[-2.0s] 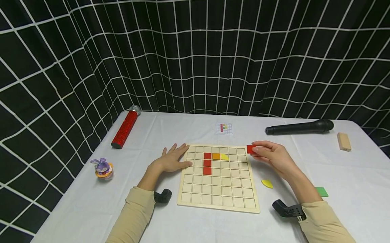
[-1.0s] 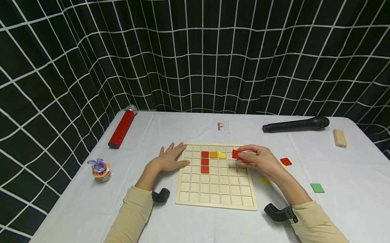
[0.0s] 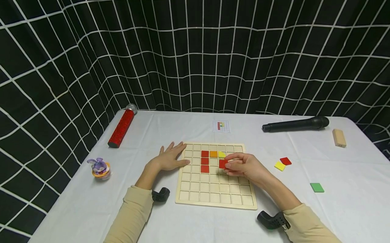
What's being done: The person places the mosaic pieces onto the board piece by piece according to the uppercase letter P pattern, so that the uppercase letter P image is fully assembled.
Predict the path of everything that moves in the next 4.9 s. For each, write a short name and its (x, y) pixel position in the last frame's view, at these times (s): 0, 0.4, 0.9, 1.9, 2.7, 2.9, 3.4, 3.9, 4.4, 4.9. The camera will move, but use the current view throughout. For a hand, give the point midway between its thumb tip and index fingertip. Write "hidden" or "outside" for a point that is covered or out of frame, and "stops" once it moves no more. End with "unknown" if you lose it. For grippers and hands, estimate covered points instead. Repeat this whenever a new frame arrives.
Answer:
red square tile: (224, 164) (220, 168) (216, 175) (209, 177) (207, 177) stops
right hand: (231, 160) (227, 162) (223, 168) (218, 170) (215, 169) (215, 169) (215, 168) (215, 167) (216, 166) (220, 164)

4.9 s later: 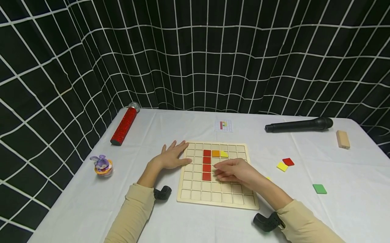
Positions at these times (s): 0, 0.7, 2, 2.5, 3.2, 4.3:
right hand: (222, 163) (235, 158) (263, 143) (275, 138) (286, 139) (285, 155)

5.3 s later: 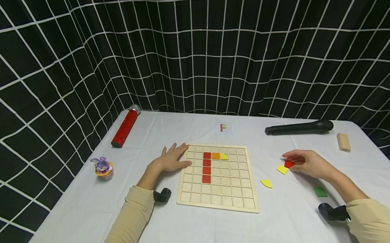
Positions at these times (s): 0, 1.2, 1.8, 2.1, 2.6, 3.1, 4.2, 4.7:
red square tile: (289, 163) (293, 161) (283, 163) (277, 165) (266, 167) (257, 169) (240, 176) (231, 180)
right hand: (285, 159) (289, 160) (281, 160) (276, 160) (267, 161) (259, 163) (244, 169) (237, 173)

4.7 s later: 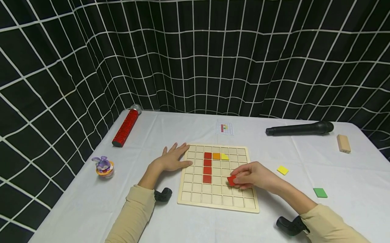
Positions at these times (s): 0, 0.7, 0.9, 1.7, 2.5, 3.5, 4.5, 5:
red square tile: (232, 180) (219, 185) (218, 186) (211, 187) (209, 187) stops
right hand: (238, 173) (226, 177) (224, 178) (218, 180) (217, 178) (216, 178) (218, 176) (225, 170)

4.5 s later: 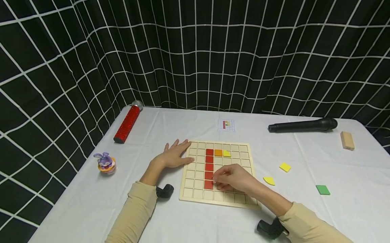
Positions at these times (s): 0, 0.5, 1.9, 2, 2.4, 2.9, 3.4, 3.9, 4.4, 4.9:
right hand: (220, 174) (227, 167) (265, 160) (269, 160) (282, 157) (299, 156) (304, 164) (309, 172) (314, 179) (317, 183)

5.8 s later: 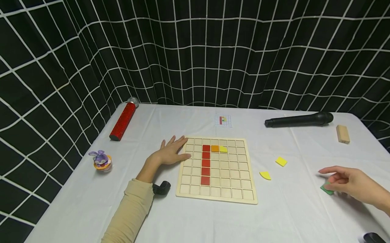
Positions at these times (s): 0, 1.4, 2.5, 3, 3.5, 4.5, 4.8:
green square tile: (328, 189) (282, 169) (247, 166) (235, 166) (227, 163) (218, 163) (217, 163)
right hand: (318, 174) (282, 162) (250, 158) (240, 158) (233, 157) (224, 157) (223, 156)

